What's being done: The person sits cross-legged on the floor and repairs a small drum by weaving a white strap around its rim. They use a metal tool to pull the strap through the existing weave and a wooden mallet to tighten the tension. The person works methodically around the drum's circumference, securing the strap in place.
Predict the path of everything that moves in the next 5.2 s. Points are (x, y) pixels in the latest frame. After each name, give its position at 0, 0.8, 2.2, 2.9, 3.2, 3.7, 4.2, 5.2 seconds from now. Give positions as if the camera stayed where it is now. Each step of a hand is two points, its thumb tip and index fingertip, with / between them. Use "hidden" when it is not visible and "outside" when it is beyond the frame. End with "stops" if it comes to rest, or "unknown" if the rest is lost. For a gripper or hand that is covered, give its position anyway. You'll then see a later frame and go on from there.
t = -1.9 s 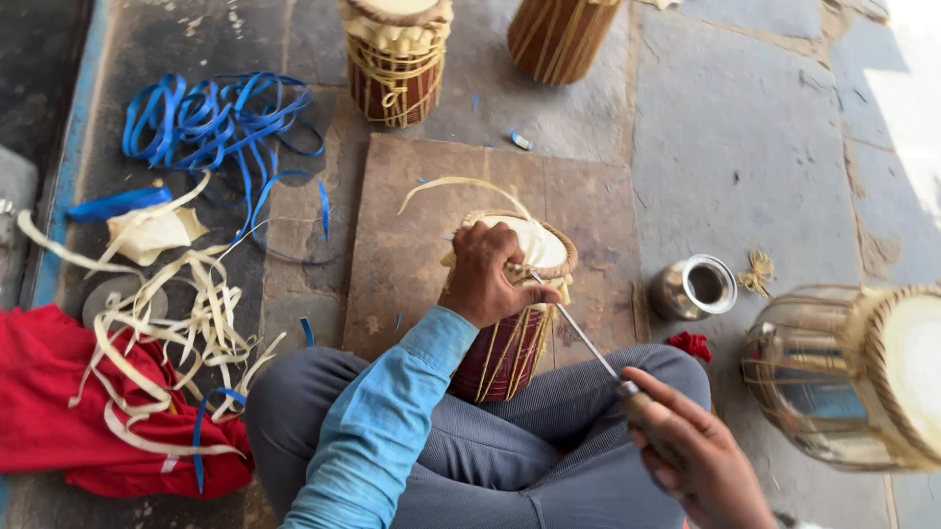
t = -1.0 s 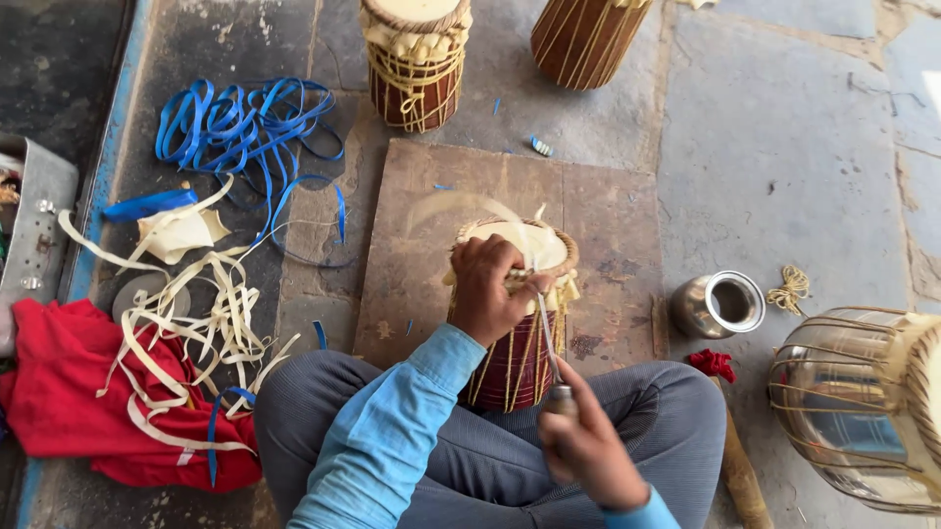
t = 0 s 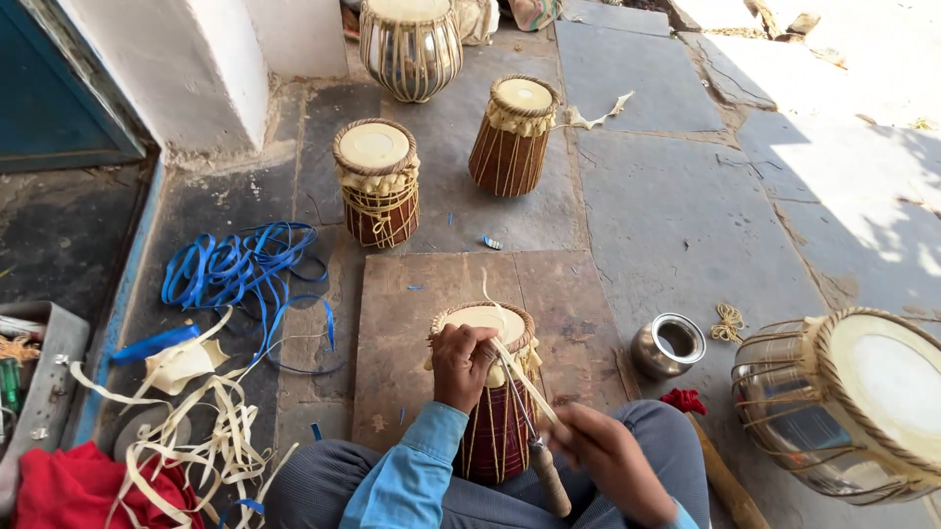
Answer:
metal awl with wooden handle: (537, 445) (537, 445) (537, 460) outside outside outside outside (600, 461)
white rawhide strap: (522, 379) (476, 326) (486, 302) (494, 366) (509, 370) (528, 429) (516, 444) (516, 444)
left hand: (496, 341)/(491, 334) (507, 343)/(496, 333) (514, 343)/(495, 342) (502, 365)/(499, 347) (504, 367)/(487, 341) (499, 373)/(489, 354) (495, 370)/(480, 354) (525, 373)/(493, 353)
right hand: (554, 421)/(542, 427) (505, 344)/(516, 327) (530, 455)/(522, 449) (523, 512)/(505, 496) (517, 386)/(528, 389) (567, 492)/(570, 490) outside/(550, 517) (610, 506)/(607, 456)

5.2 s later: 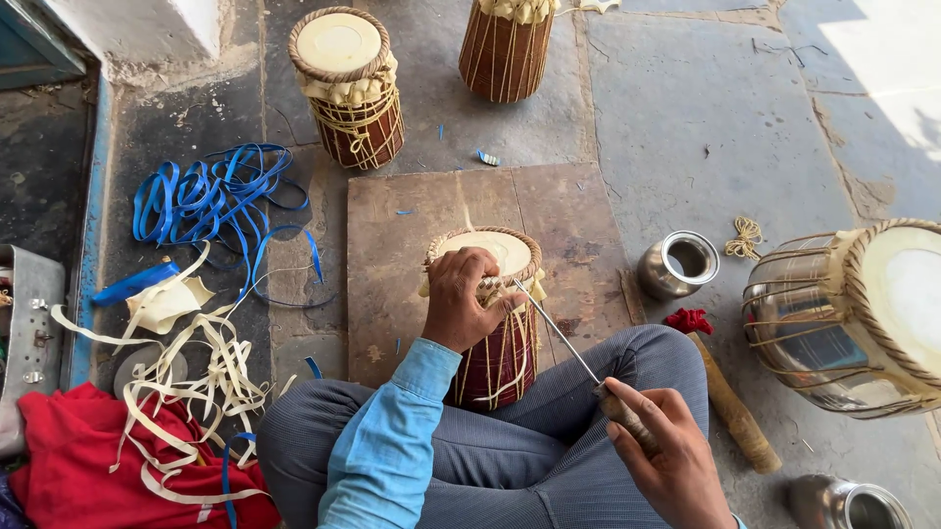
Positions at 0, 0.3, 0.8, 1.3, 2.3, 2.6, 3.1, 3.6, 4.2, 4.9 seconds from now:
metal awl with wooden handle: (603, 388) (606, 381) (634, 333) (607, 347) (522, 391) (548, 399) (548, 399) (548, 399) (534, 396) (591, 447)
white rawhide strap: (465, 210) (465, 210) (465, 210) (465, 210) (536, 330) (550, 354) (522, 307) (495, 267) (483, 264) (500, 301)
left hand: (525, 297)/(490, 276) (530, 303)/(490, 276) (536, 308)/(487, 280) (532, 304)/(480, 279) (502, 280)/(506, 273) (502, 293)/(510, 286) (498, 273)/(489, 269) (515, 279)/(503, 271) (501, 274)/(486, 283) (499, 278)/(494, 274)
right hand: (609, 430)/(609, 381) (615, 425)/(605, 374) (653, 370)/(628, 322) (623, 392)/(614, 349) (537, 404)/(519, 387) (538, 319)/(515, 330) (540, 326)/(525, 316) (526, 295)/(512, 260) (510, 402)/(526, 366) (583, 462)/(581, 449)

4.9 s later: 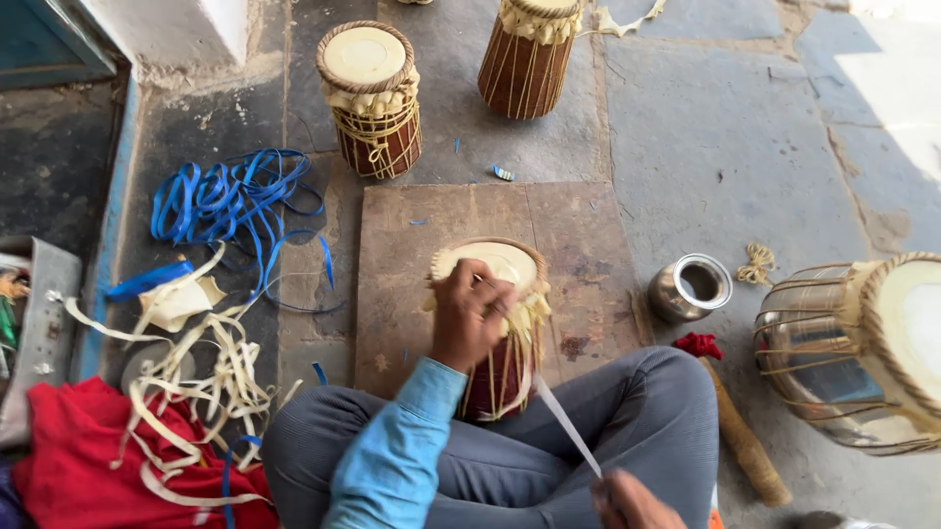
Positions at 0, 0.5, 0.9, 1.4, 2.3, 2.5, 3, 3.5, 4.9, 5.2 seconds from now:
metal awl with wooden handle: (597, 472) (508, 478) (508, 478) (508, 478) (508, 478) (506, 484) (667, 396) (569, 355) hidden (647, 246)
white rawhide strap: (515, 316) (524, 328) (538, 354) (543, 312) (529, 355) (517, 421) stops
left hand: (514, 293)/(510, 289) (513, 319)/(515, 300) (517, 313)/(513, 293) (523, 314)/(519, 306) (521, 328)/(513, 307) (521, 331)/(511, 315) (511, 366)/(519, 352) (498, 352)/(505, 334) (459, 303)/(444, 278) (502, 332)/(502, 310)
right hand: (588, 487)/(587, 473) (537, 400)/(532, 389) (549, 381)/(567, 384) (566, 325)/(563, 336) (517, 388)/(529, 389) (516, 491)/(511, 469) (708, 382)/(679, 380) (527, 352)/(544, 343) (759, 250)/(773, 231) (603, 227)/(598, 208)

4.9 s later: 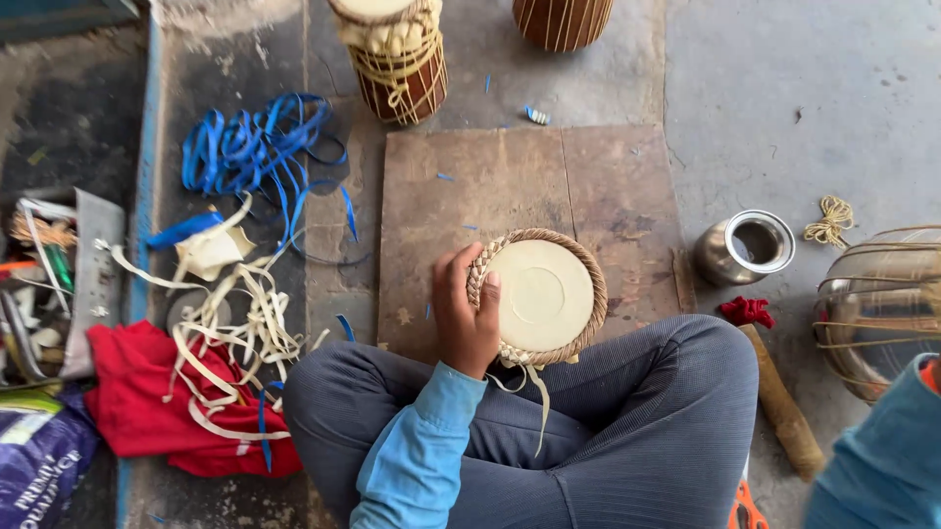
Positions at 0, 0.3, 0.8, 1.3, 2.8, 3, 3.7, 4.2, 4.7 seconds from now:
metal awl with wooden handle: hidden (717, 239) (588, 223) (551, 204) (527, 269) stops
white rawhide strap: (513, 385) hidden hidden hidden (509, 372) (521, 414) (507, 382) (514, 416) (503, 415)
left hand: (490, 276)/(475, 249) (535, 312)/(536, 287) (525, 308)/(530, 273) (524, 302)/(523, 267) (517, 380)/(502, 393) (525, 388)/(511, 400) (505, 384)/(493, 361) (503, 398)/(494, 361) (529, 418)/(528, 400)
right hand: (867, 226)/(892, 200) (656, 205)/(651, 181) (615, 161)/(598, 157) (595, 113)/(581, 129) (562, 297)/(560, 277) (528, 426)/(528, 417) (559, 431)/(550, 433) (555, 433)/(558, 433) (537, 418)/(540, 403)

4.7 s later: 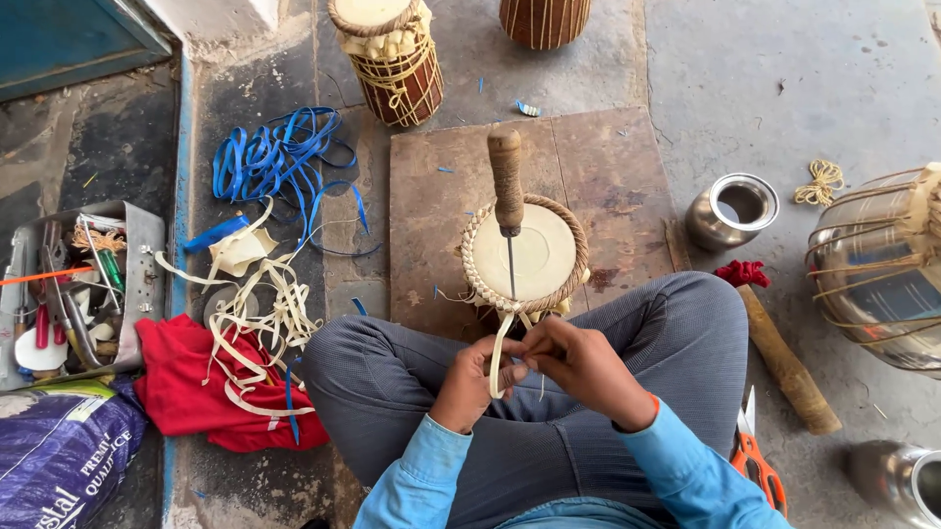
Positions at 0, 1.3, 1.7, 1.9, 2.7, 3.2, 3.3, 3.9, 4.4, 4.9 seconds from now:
small dark red drum with braided rim: (525, 264) (525, 264) (525, 264) (525, 264) (503, 253) (517, 255) (514, 250) (524, 255) stops
metal awl with wooden handle: (510, 228) (510, 228) (510, 228) (510, 228) (529, 216) (617, 312) (637, 334) (567, 384) stops
white rawhide strap: (497, 360) (498, 345) (498, 345) (499, 343) (525, 336) (527, 326) (525, 319) (530, 312) (538, 282) (563, 298)
left hand: (525, 370)/(525, 356) (499, 322)/(500, 321) (514, 325)/(512, 324) (515, 324)/(514, 318) (523, 312)/(544, 287) (522, 311)/(544, 295) (526, 308)/(536, 289) (532, 311)/(531, 289) (528, 311)/(529, 296) (531, 312)/(532, 298)
right hand: (529, 363)/(531, 349) (563, 357)/(563, 353) (561, 357)/(560, 352) (559, 352)/(560, 348) (506, 182)/(518, 146) (648, 219)/(587, 183) (610, 351)/(569, 333) (548, 306)/(545, 273) (560, 269)/(565, 266) (537, 295)/(539, 284)

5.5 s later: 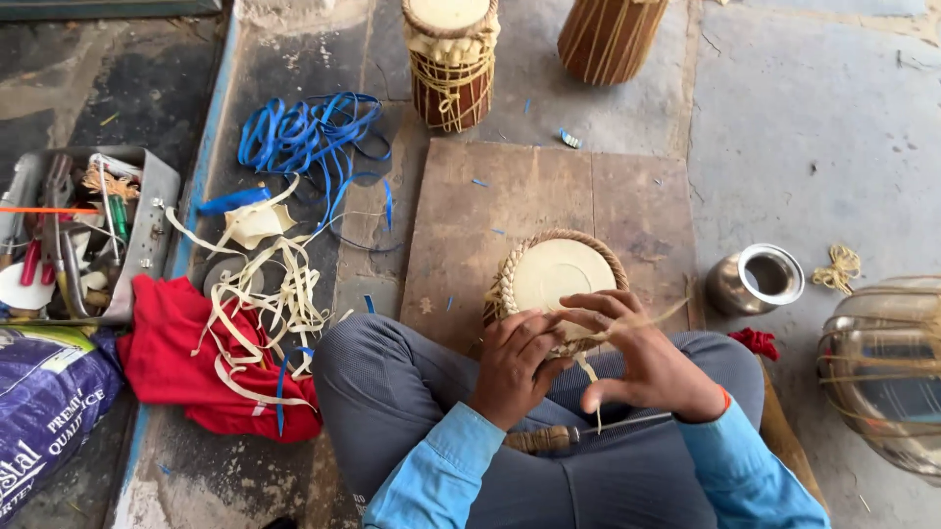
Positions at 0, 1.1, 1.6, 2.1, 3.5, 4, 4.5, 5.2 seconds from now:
small dark red drum with braided rim: (556, 294) (562, 254) (557, 254) (576, 281) (561, 263) (552, 262) (543, 266) (552, 270)
metal awl with wooden handle: (575, 435) (575, 435) (575, 435) (575, 435) hidden (651, 214) (550, 166) (590, 170)
white rawhide strap: (625, 326) (657, 202) (658, 257) (614, 241) stops
left hand: (572, 360)/(562, 333) (601, 274)/(592, 255) (598, 272)/(587, 247) (591, 339)/(579, 313) (536, 304)/(519, 297) (567, 294)/(559, 289) (562, 294)/(556, 288) (561, 287)/(552, 289)
right hand: (577, 399)/(562, 323) (602, 259)/(602, 247) (610, 240)/(604, 240) (604, 399)/(592, 405) (742, 245)/(751, 242) (670, 210)/(671, 208) (562, 141)/(548, 147) (597, 117)/(594, 139)

